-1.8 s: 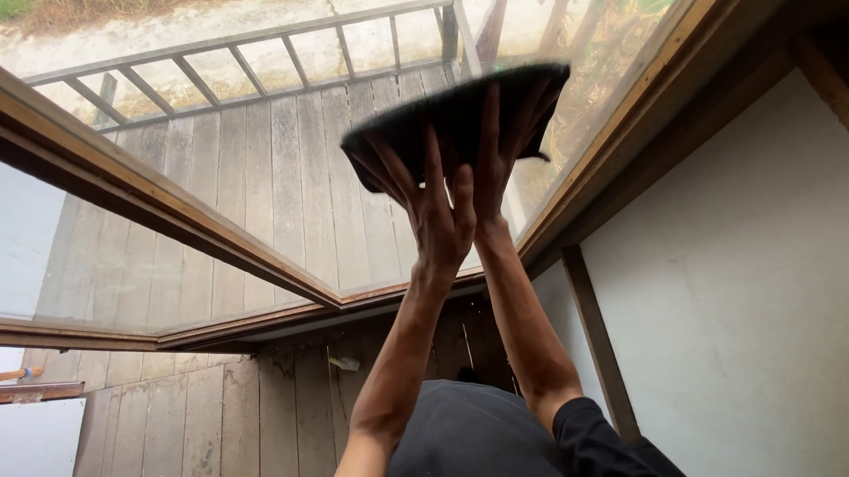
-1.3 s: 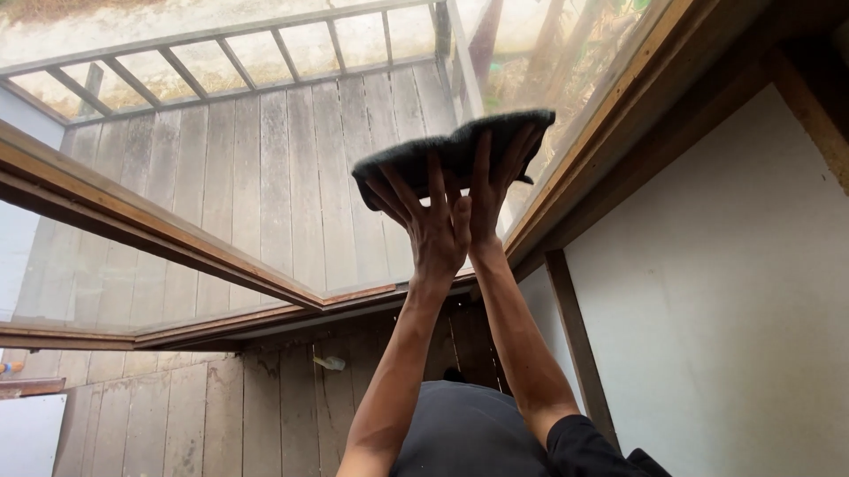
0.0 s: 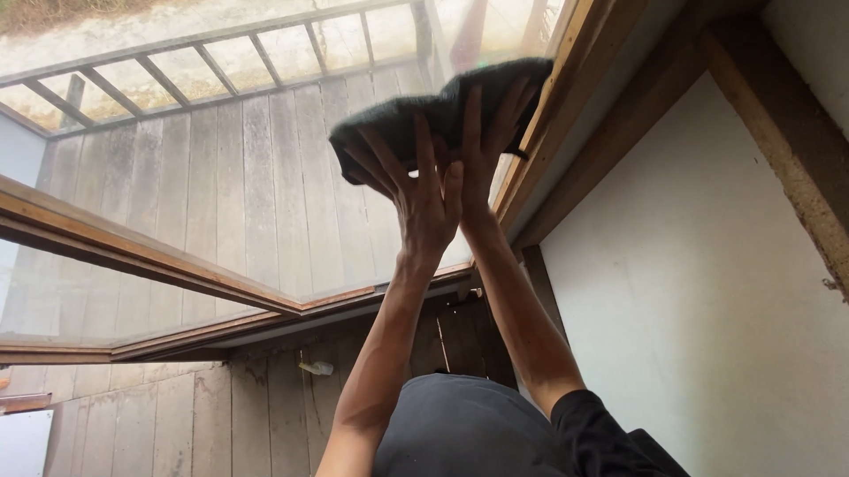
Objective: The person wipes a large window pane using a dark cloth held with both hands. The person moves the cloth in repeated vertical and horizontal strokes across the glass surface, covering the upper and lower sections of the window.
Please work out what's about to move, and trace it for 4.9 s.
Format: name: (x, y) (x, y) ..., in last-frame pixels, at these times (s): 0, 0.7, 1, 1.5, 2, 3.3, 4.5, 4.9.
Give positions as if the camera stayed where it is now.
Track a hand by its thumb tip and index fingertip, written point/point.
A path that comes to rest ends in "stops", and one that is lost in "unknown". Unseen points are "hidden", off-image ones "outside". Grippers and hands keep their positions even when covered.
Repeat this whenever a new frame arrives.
dark green cloth: (440, 126) (436, 221) (430, 202) (391, 121) (400, 223) (218, 204) (232, 176) (279, 241)
left hand: (455, 162)/(420, 118) (437, 244)/(426, 222) (434, 223)/(414, 198) (402, 161)/(359, 121) (398, 245)/(385, 222) (230, 230)/(172, 196) (194, 230)/(141, 185) (276, 268)/(249, 241)
right hand: (428, 128)/(477, 87) (431, 230)/(459, 204) (424, 202)/(456, 174) (390, 128)/(425, 90) (398, 227)/(419, 204) (230, 210)/(245, 163) (268, 240)/(289, 212) (279, 241)/(302, 217)

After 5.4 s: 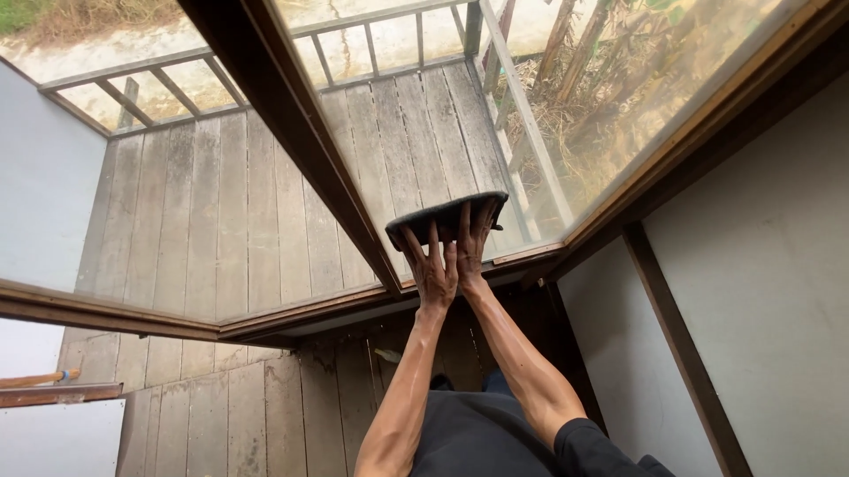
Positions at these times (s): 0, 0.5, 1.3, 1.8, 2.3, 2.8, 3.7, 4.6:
dark green cloth: (447, 220) (492, 165) (565, 180) (591, 173) (568, 214) (574, 201) (540, 226) (499, 255)
left hand: (454, 246)/(434, 220) (503, 198)/(475, 167) (581, 204)/(554, 176) (608, 193)/(582, 167) (572, 241)/(556, 217) (569, 224)/(557, 203) (541, 241)/(529, 225) (503, 272)/(489, 265)
right hand: (439, 227)/(467, 198) (478, 174)/(509, 139) (547, 180)/(591, 153) (568, 179)/(617, 150) (559, 224)/(591, 197) (563, 200)/(605, 180) (540, 239)/(566, 213) (496, 258)/(508, 251)

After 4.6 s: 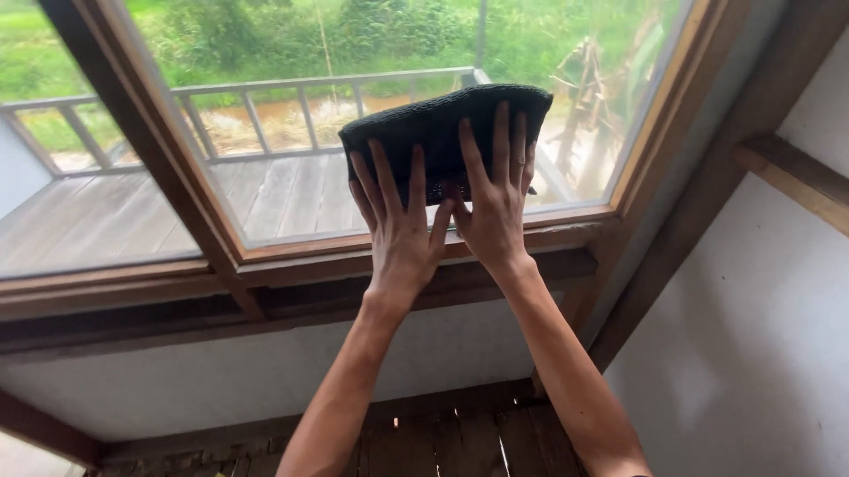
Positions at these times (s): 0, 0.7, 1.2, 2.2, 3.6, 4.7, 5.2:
dark green cloth: (444, 143) (406, 176) (413, 181) (364, 201) (340, 206) (333, 109) (355, 205)
left hand: (451, 199)/(417, 146) (411, 223)/(382, 176) (404, 237)/(379, 198) (356, 204)/(325, 182) (322, 217)/(303, 174) (321, 125)/(284, 65) (346, 227)/(325, 184)
right hand: (445, 180)/(463, 122) (419, 219)/(416, 178) (398, 194)/(402, 178) (377, 201)/(374, 170) (339, 212)/(347, 165) (333, 124)/(345, 61) (353, 222)/(354, 173)

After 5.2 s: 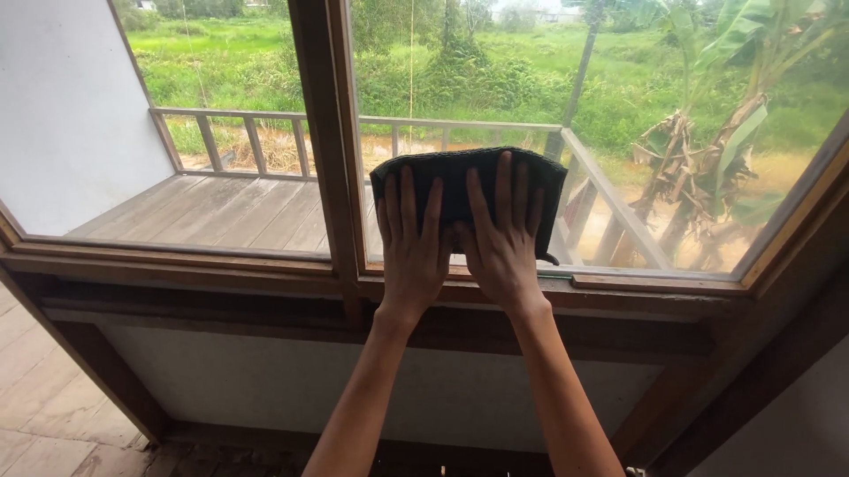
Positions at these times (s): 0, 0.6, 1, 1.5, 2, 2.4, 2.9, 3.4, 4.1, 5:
dark green cloth: (464, 204) (470, 203) (539, 200) (659, 215) (692, 220) (576, 196) (454, 202) (478, 19) (473, 141) outside
left hand: (451, 226)/(441, 180) (465, 207)/(455, 173) (529, 211)/(533, 169) (644, 254)/(664, 204) (670, 259)/(682, 207) (566, 223)/(558, 171) (436, 224)/(434, 177) (454, 42)/outside (459, 157)/(443, 104) outside
right hand: (457, 223)/(467, 173) (477, 228)/(481, 181) (544, 220)/(557, 174) (658, 226)/(687, 179) (679, 224)/(727, 178) (566, 208)/(598, 157) (444, 222)/(451, 175) (465, 44)/outside (467, 162)/(481, 106) outside

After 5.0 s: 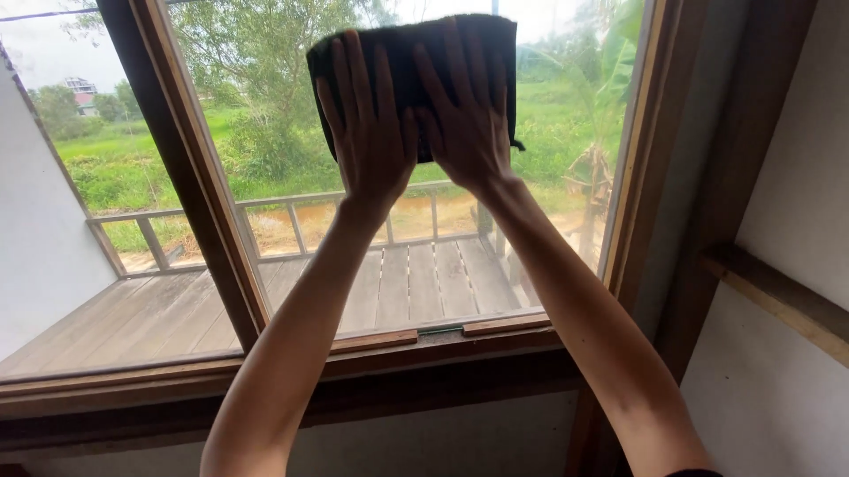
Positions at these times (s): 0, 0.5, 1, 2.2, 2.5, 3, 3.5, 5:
dark green cloth: (414, 90) (455, 165) (494, 252) (545, 190) (527, 256) (387, 272) (330, 274) (350, 277)
left hand: (412, 106)/(379, 51) (454, 185)/(427, 140) (494, 271)/(475, 231) (543, 209)/(528, 166) (523, 281)/(510, 239) (382, 290)/(361, 250) (325, 292)/(300, 258) (346, 278)/(318, 248)
right hand: (419, 104)/(421, 51) (458, 185)/(460, 138) (498, 264)/(496, 227) (547, 208)/(557, 160) (521, 278)/(529, 233) (386, 305)/(378, 252) (331, 300)/(313, 264) (359, 293)/(349, 256)

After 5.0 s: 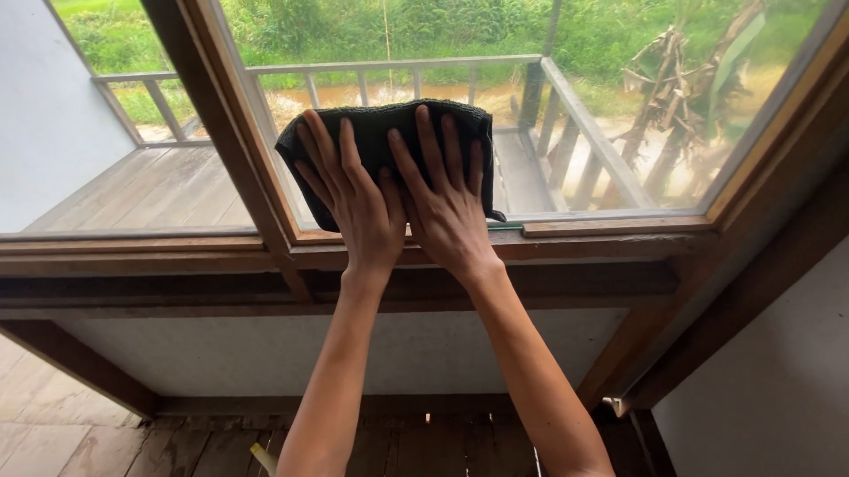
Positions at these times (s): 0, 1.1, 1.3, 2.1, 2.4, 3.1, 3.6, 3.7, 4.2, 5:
dark green cloth: (389, 164) (657, 166) (630, 165) (385, 173) (365, 62) outside (390, 159) (390, 173) (398, 172) (589, 160)
left hand: (383, 165)/(348, 119) (635, 195)/(650, 142) (612, 190)/(615, 138) (370, 177)/(341, 129) (348, 69)/(308, 1) outside (382, 167)/(339, 115) (384, 184)/(343, 134) (400, 180)/(354, 129) (578, 170)/(567, 117)
right hand: (398, 187)/(389, 136) (660, 177)/(693, 122) (625, 175)/(668, 119) (388, 194)/(377, 141) (362, 85)/(357, 13) outside (392, 179)/(380, 127) (392, 195)/(379, 146) (409, 197)/(403, 145) (590, 173)/(611, 120)

